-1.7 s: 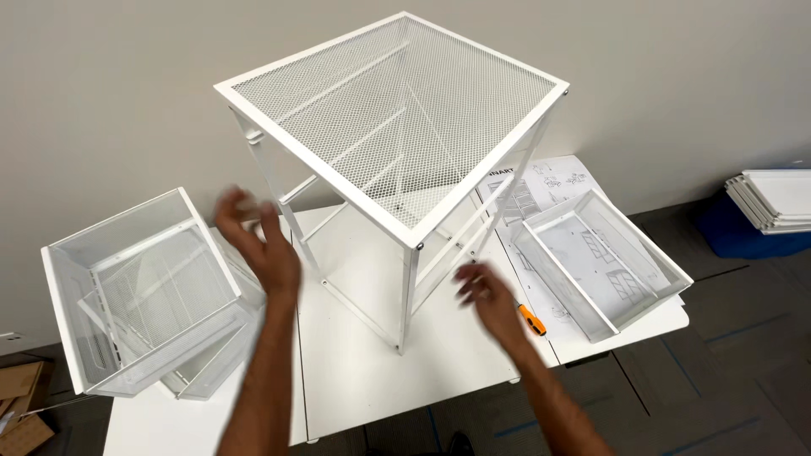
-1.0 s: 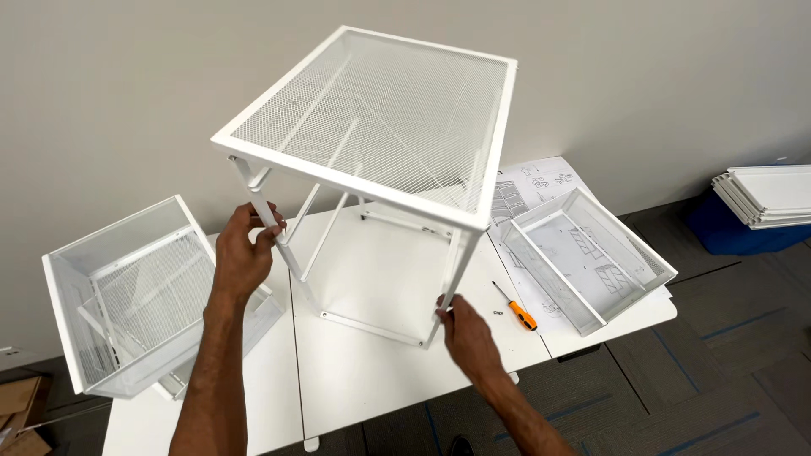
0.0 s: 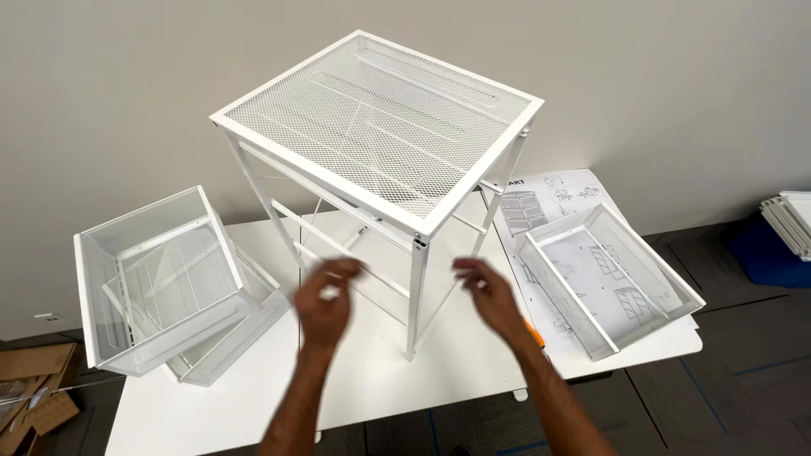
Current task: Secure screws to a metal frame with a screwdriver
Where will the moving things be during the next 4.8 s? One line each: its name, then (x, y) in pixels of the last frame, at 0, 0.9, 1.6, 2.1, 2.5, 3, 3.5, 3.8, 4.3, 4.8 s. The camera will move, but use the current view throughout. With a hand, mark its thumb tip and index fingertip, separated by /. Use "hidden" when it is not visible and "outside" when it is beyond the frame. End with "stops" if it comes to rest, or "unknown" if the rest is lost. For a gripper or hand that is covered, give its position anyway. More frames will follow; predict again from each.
orange-handled screwdriver: (533, 334) (533, 334) (533, 334) (522, 321) (551, 331) (550, 346) (534, 348) (525, 346) (528, 338) (548, 316)
small metal screw: (503, 324) (503, 324) (503, 324) (503, 324) (497, 323) (489, 322) (480, 321) (477, 317) (491, 305) (513, 271)
left hand: (368, 273)/(372, 272) (287, 243)/(270, 227) (314, 302)/(284, 298) (491, 332)/(491, 326) (494, 333)/(496, 332) (459, 351)/(470, 341) (475, 326)/(473, 320) (468, 319)/(470, 312) (482, 300)/(488, 299) (491, 268)/(498, 256)
right hand: (473, 275)/(463, 253) (475, 283)/(476, 276) (547, 296)/(549, 289) (522, 340)/(532, 325) (558, 342)/(556, 343) (562, 361)/(555, 351) (551, 365)/(545, 350) (541, 364)/(534, 349) (541, 354)/(529, 341) (560, 342)/(555, 322)

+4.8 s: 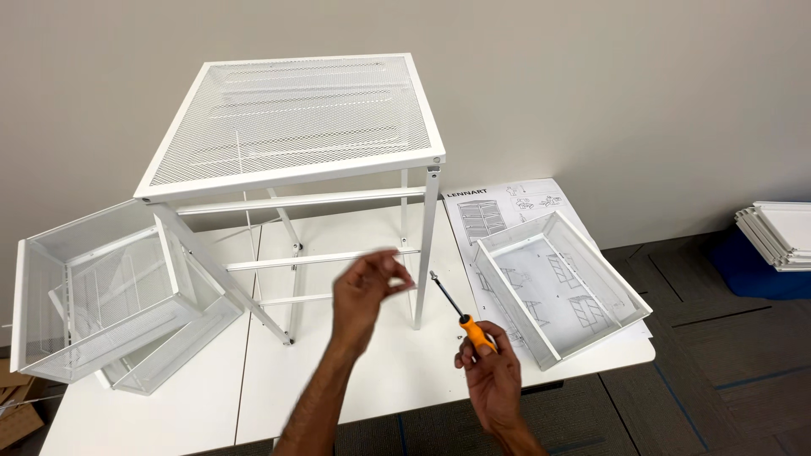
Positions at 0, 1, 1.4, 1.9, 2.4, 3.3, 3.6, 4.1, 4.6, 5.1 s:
orange-handled screwdriver: (465, 320) (490, 295) (479, 260) (470, 241) (462, 234) (458, 224) (455, 228) (461, 223) (458, 226) (448, 222)
small metal screw: (433, 275) (441, 235) (444, 194) (440, 180) (436, 177) (430, 169) stops
left hand: (399, 271)/(407, 258) (380, 173)/(375, 224) (378, 176)/(378, 213) (376, 176)/(384, 200) (376, 176)/(383, 199) (377, 170)/(380, 190) (376, 171)/(380, 189) (375, 171)/(379, 183) (375, 171)/(373, 206) (371, 169)/(364, 213)
right hand: (479, 347)/(476, 327) (500, 324)/(513, 306) (481, 292)/(505, 277) (471, 267)/(491, 254) (466, 257)/(481, 244) (455, 248)/(471, 247) (457, 274)/(476, 250) (462, 260)/(470, 253) (463, 272)/(488, 247) (441, 282)/(461, 259)

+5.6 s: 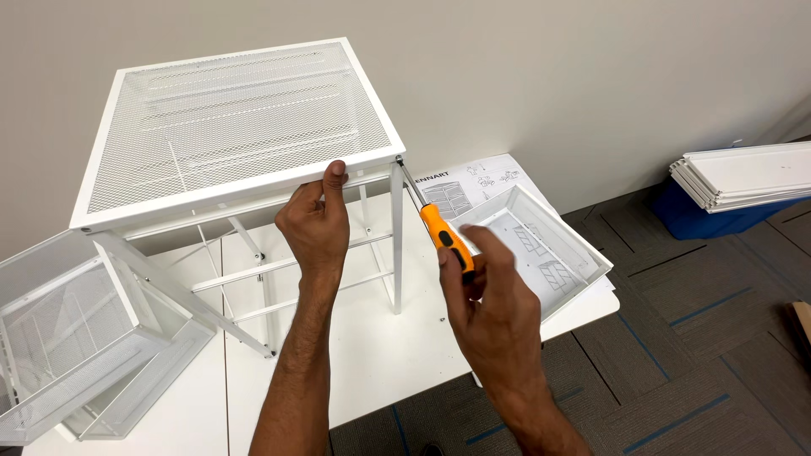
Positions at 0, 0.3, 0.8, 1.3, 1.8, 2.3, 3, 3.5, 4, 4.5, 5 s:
right hand: (441, 260)/(472, 230) (439, 269)/(449, 249) (448, 253)/(479, 220) (449, 272)/(461, 233) (441, 260)/(460, 232) (439, 265)/(470, 236) (446, 271)/(449, 239) (447, 259)/(460, 230) (432, 268)/(459, 236) (446, 264)/(444, 254) (431, 263)/(459, 248)

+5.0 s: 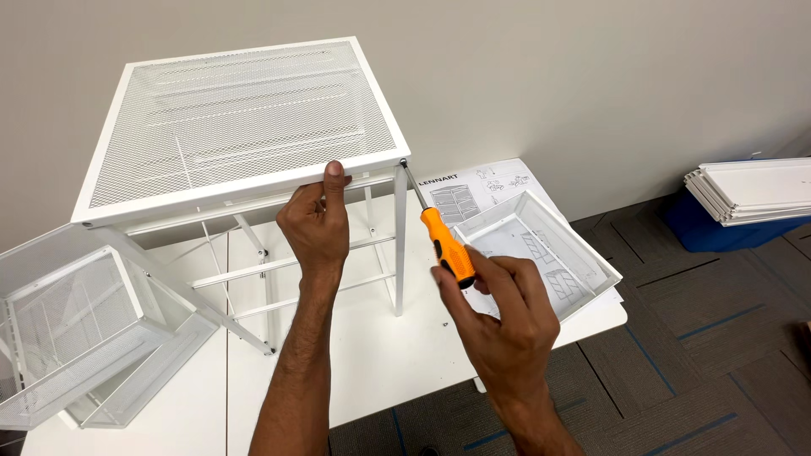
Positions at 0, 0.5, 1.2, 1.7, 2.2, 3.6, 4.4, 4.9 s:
left hand: (335, 166)/(330, 219) (335, 168)/(333, 219) (335, 167)/(335, 216) (335, 167)/(335, 216) (334, 167)/(331, 219) (330, 165)/(325, 220) (328, 165)/(342, 174) (328, 165)/(342, 176)
right hand: (434, 270)/(464, 257) (436, 281)/(445, 265) (448, 264)/(478, 231) (442, 273)/(464, 239) (455, 269)/(447, 260) (437, 261)/(462, 234) (444, 263)/(448, 230) (432, 263)/(445, 236)

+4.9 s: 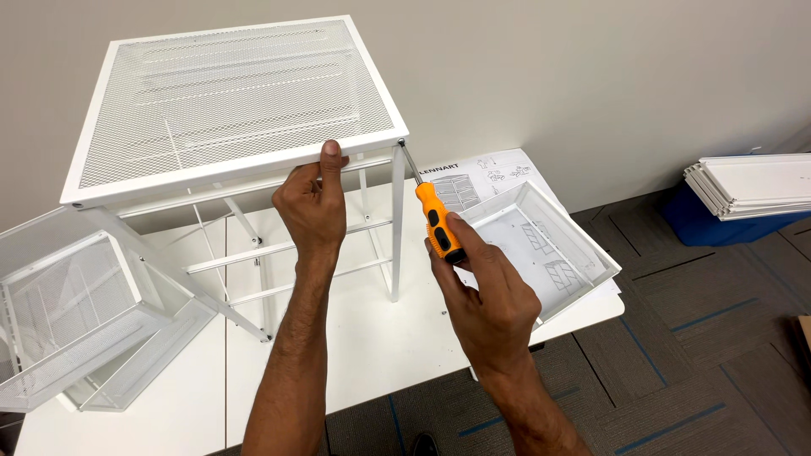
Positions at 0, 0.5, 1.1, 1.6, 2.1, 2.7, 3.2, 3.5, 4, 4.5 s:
orange-handled screwdriver: (426, 194) (437, 193) (485, 331) (499, 355) (463, 327) (290, 387) (252, 418) (243, 418) (271, 381) (285, 351)
small metal screw: (444, 312) (444, 312) (444, 312) hidden hidden (266, 360) (246, 378) (238, 379) (255, 350) (242, 329)
left hand: (330, 148)/(344, 159) (330, 146)/(344, 159) (364, 273)/(366, 266) (445, 325)/(441, 322) (408, 322)/(409, 319) (243, 373)/(249, 364) (210, 393)/(222, 384) (206, 381)/(217, 376) (224, 356)/(238, 355) (219, 332)/(239, 328)
right hand: (435, 248)/(449, 220) (445, 243)/(478, 219) (504, 336)/(505, 338) (515, 366)/(516, 356) (480, 342)/(476, 340) (307, 417)/(316, 398) (263, 449)/(279, 427) (262, 449)/(272, 427) (293, 409)/(301, 388) (310, 378)/(314, 350)

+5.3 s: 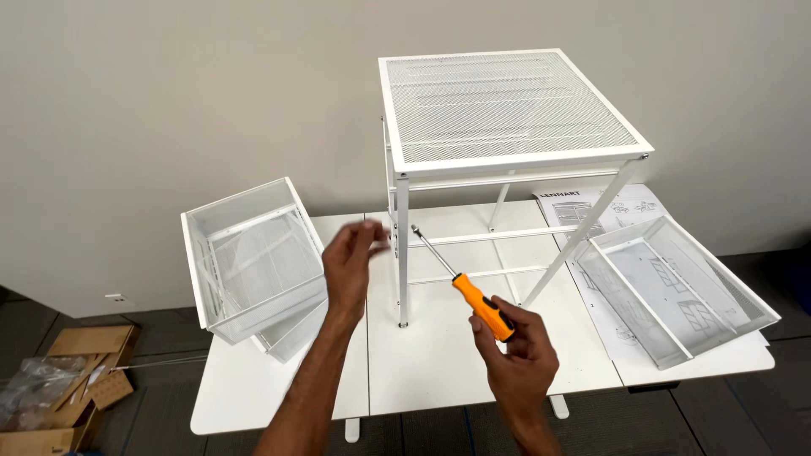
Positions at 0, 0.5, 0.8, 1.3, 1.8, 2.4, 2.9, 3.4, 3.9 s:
orange-handled screwdriver: (461, 281) (440, 242) (433, 236) (426, 233) (423, 236) (411, 227) stops
small metal screw: (416, 231) (411, 185) (406, 181) (405, 179) (403, 178) (393, 174) stops
left hand: (368, 222)/(385, 235) (394, 180)/(407, 183) (395, 180)/(403, 187) (396, 182)/(403, 188) (411, 209)/(385, 193) (405, 211)/(408, 209) (407, 205)/(408, 207) (392, 200)/(376, 173) (395, 202)/(391, 177)
right hand: (477, 320)/(497, 302) (447, 281)/(469, 271) (439, 270)/(460, 263) (428, 268)/(446, 265) (420, 267)/(450, 261) (424, 278)/(434, 248) (419, 287)/(426, 255) (421, 281)/(424, 255) (410, 273)/(434, 242)

